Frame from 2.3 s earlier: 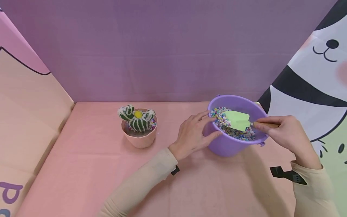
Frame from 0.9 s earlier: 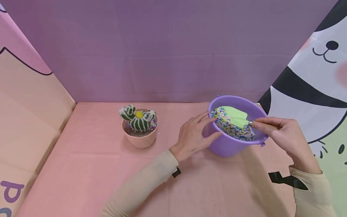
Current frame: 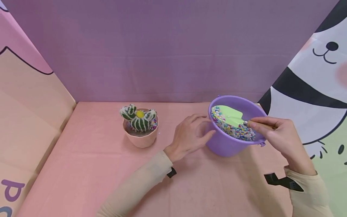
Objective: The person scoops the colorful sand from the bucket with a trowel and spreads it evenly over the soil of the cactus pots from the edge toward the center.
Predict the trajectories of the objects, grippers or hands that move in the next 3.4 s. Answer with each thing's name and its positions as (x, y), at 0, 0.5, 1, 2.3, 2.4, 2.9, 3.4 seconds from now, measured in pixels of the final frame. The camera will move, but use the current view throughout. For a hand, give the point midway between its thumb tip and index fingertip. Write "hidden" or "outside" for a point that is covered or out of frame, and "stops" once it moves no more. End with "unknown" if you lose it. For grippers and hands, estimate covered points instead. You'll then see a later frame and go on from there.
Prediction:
green trowel with wooden handle: (241, 121) (234, 120) (227, 121) (209, 123) (207, 123) (198, 123) (189, 121)
left hand: (218, 126) (209, 127) (203, 128) (178, 131) (175, 131) (160, 131) (144, 129)
right hand: (253, 122) (246, 122) (239, 123) (221, 124) (219, 124) (210, 123) (201, 121)

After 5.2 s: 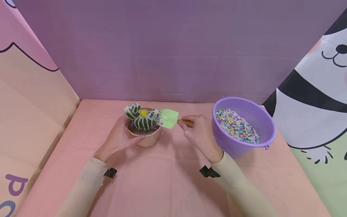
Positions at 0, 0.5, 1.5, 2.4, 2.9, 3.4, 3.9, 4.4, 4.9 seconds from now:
left hand: (152, 123) (153, 123) (148, 122) (152, 121) (148, 122) (147, 121) (147, 122) (146, 122) (143, 120)

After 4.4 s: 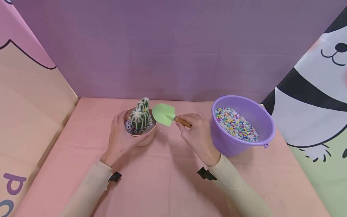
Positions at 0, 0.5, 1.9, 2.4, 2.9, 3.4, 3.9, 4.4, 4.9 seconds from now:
green trowel with wooden handle: (172, 117) (174, 116) (192, 114) (202, 114) (218, 114) (243, 120) (262, 123) (259, 126) (249, 129)
left hand: (146, 122) (142, 119) (148, 114) (169, 121) (185, 125) (195, 129) (208, 130) (222, 126) (226, 126)
right hand: (183, 120) (185, 118) (204, 116) (215, 115) (231, 116) (256, 121) (271, 122) (269, 127) (259, 128)

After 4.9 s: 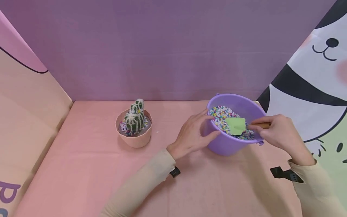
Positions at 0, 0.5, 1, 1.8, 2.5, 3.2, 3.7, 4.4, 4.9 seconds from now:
green trowel with wooden handle: (244, 127) (250, 123) (250, 120) (248, 120) (240, 117) (226, 117) (220, 116) (206, 118) (199, 119)
left hand: (221, 125) (221, 125) (222, 125) (221, 124) (216, 123) (201, 127) (194, 128) (183, 131) (177, 133)
right hand: (254, 126) (261, 122) (263, 121) (261, 122) (253, 118) (239, 119) (234, 117) (220, 118) (213, 118)

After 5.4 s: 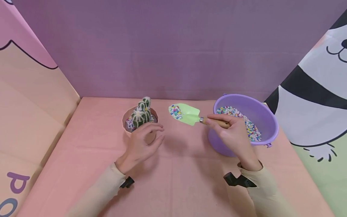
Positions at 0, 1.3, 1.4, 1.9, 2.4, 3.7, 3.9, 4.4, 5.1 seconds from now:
green trowel with wooden handle: (197, 118) (175, 122) (174, 122) (174, 120) (173, 120) (172, 118) stops
left hand: (171, 133) (134, 119) (134, 118) (139, 121) (140, 121) (141, 124) stops
right hand: (211, 119) (187, 121) (186, 122) (185, 120) (184, 120) (183, 119) stops

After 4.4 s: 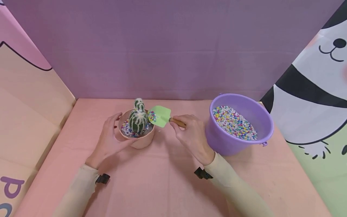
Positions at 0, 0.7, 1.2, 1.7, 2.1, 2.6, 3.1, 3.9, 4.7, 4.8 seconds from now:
green trowel with wooden handle: (168, 118) (167, 119) (168, 119) (168, 120) (168, 120) (168, 120) (170, 120) (172, 118) (180, 113) (183, 113)
left hand: (137, 125) (138, 125) (141, 126) (145, 124) (146, 124) (144, 125) (146, 126) (138, 121) (139, 117) (140, 117)
right hand: (178, 120) (178, 120) (178, 121) (178, 122) (178, 122) (178, 122) (180, 123) (183, 120) (192, 116) (194, 115)

